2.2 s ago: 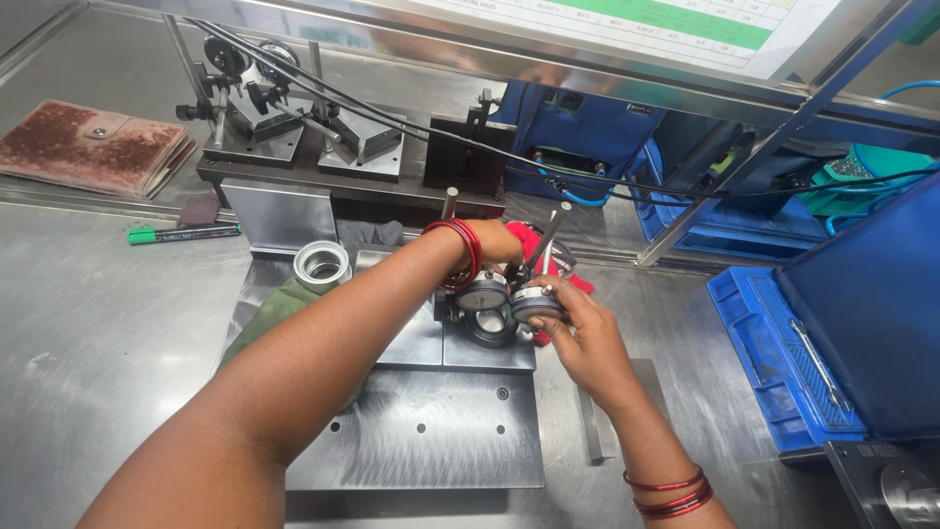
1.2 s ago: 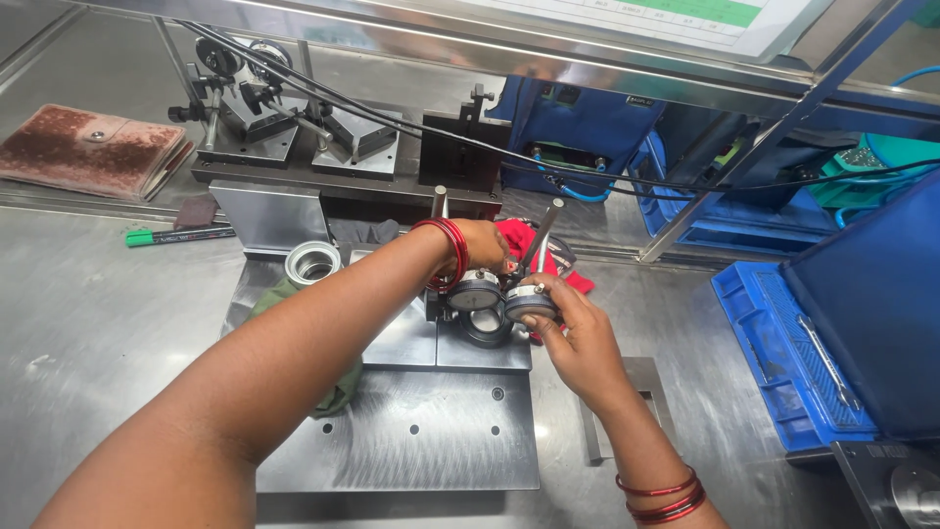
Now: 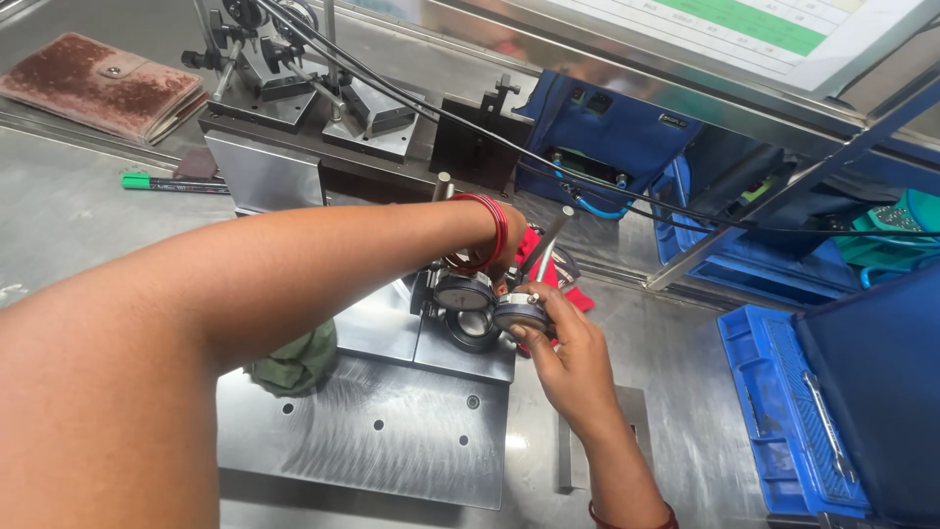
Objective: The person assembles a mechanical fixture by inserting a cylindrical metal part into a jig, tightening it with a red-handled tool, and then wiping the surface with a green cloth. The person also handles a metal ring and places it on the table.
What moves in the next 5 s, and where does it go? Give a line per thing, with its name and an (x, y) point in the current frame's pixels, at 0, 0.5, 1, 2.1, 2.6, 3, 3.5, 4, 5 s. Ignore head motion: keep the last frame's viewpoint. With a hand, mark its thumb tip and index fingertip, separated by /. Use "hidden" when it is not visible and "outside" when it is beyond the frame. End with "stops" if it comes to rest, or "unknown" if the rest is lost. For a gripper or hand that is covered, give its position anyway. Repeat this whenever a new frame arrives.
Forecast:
left hand: (498, 300)/(483, 269) (494, 301)/(476, 271) (489, 305)/(487, 266) (515, 265)/(523, 252) (479, 221)/(468, 239) (491, 214)/(485, 206) (487, 207)/(491, 211) (484, 212)/(491, 215) (429, 147)/(442, 188)
right hand: (525, 328)/(520, 290) (520, 330)/(517, 295) (517, 329)/(517, 295) (542, 396)/(571, 341) unknown

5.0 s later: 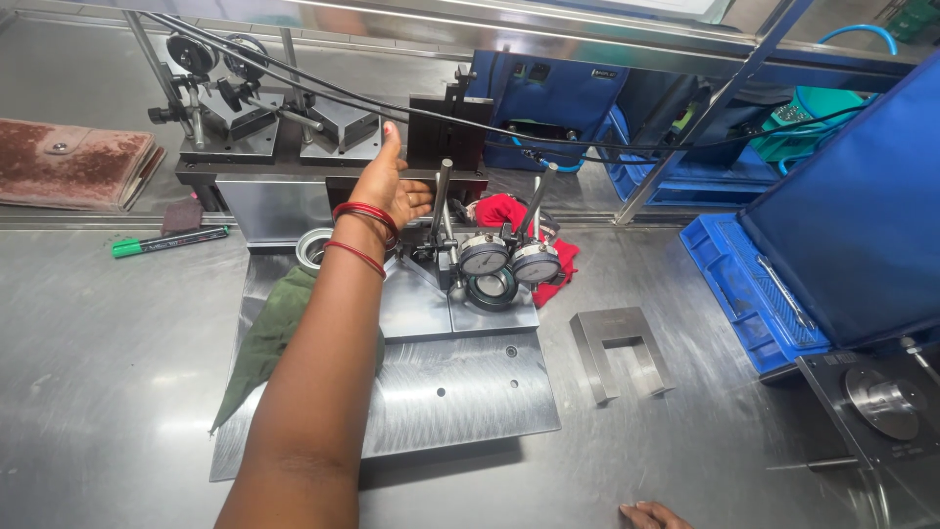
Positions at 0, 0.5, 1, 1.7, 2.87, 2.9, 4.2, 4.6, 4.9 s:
left hand: (390, 122)/(405, 164) (389, 124)/(416, 159) (428, 184)/(423, 187) (414, 225)/(419, 263) (417, 236)/(418, 260) (415, 236)/(416, 261) (420, 253)/(409, 261) (417, 254)/(402, 246) (421, 253)/(405, 262)

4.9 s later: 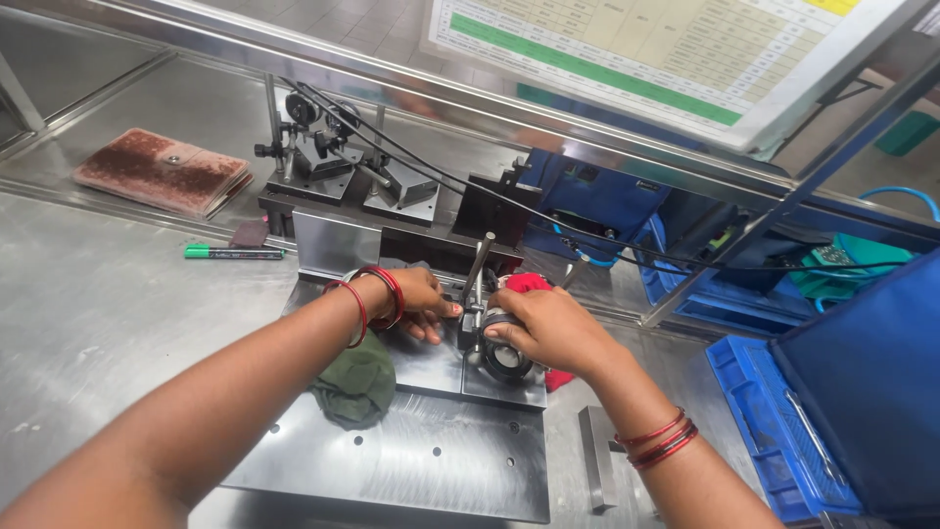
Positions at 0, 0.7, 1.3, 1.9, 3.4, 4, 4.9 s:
left hand: (459, 311)/(441, 316) (423, 396)/(412, 368) (408, 423)/(398, 405) (405, 426)/(399, 420) (403, 423)/(395, 419) stops
right hand: (487, 334)/(495, 304) (601, 339)/(593, 322) (581, 271)/(563, 278) (576, 261)/(563, 288) stops

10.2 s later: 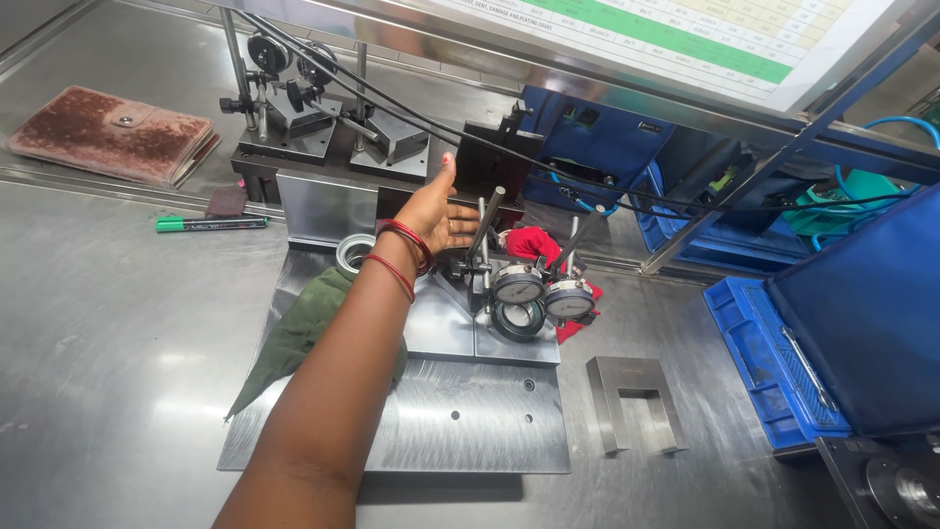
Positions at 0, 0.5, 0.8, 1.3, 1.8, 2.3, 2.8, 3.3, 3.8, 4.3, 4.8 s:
green cloth: (305, 323) (305, 323) (305, 323) (305, 323) (305, 323) (355, 309) (347, 360) (345, 357) (339, 365) (344, 375) (340, 376)
dark green metal bearing ring: (519, 316) (519, 316) (519, 316) (519, 316) (519, 316) (528, 306) (524, 331) (529, 307) (480, 339) (444, 308) (447, 315)
left hand: (446, 155)/(450, 191) (440, 150)/(455, 187) (434, 147)/(454, 189) (436, 156)/(455, 195) (472, 234)/(442, 205) (402, 353)/(389, 323) (379, 390)/(367, 365) (381, 387)/(367, 360) (378, 389)/(362, 362) (380, 392)/(365, 369) (376, 395)/(361, 370)

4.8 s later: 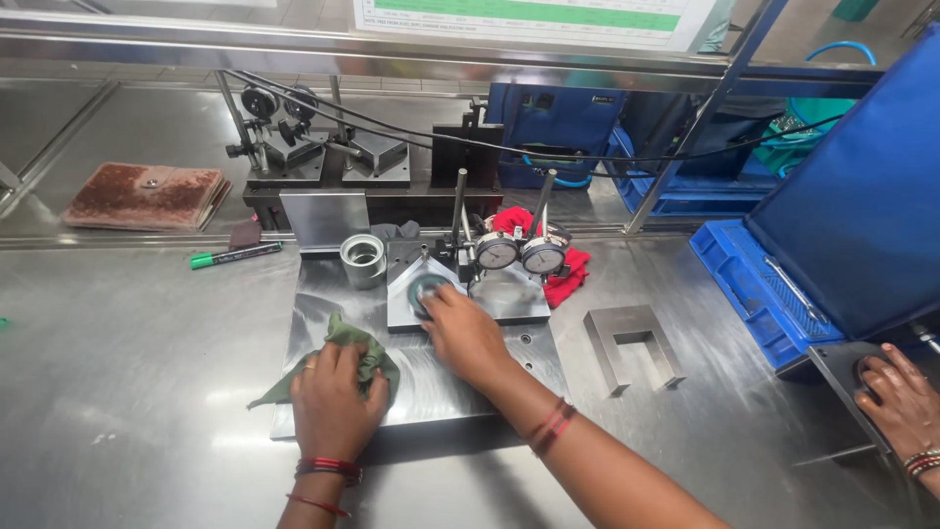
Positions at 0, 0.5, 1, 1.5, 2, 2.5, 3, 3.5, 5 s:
green cloth: (341, 357) (340, 358) (342, 358) (342, 359) (344, 358) (347, 357) (342, 363) (388, 464) (417, 501)
dark green metal bearing ring: (429, 294) (508, 283) (506, 285) (506, 285) (505, 287) (427, 280) stops
U-shaped steel block: (633, 342) (633, 342) (633, 342) (633, 342) (633, 342) (633, 342) (633, 342) (625, 356) (357, 420)
left hand: (378, 374)/(361, 354) (378, 375)/(361, 356) (379, 376)/(362, 357) (379, 378)/(361, 359) (377, 378)/(359, 356) (380, 373)/(361, 351) (381, 368)/(366, 337) (418, 484)/(420, 451) (389, 481)/(328, 436)
right hand: (430, 328)/(427, 304) (505, 301)/(499, 283) (492, 384)/(473, 366) (475, 402)/(460, 400) (504, 318)/(501, 289) (431, 304)/(422, 285) (645, 351)/(670, 328) (642, 363)/(662, 360) (393, 427)/(386, 357)

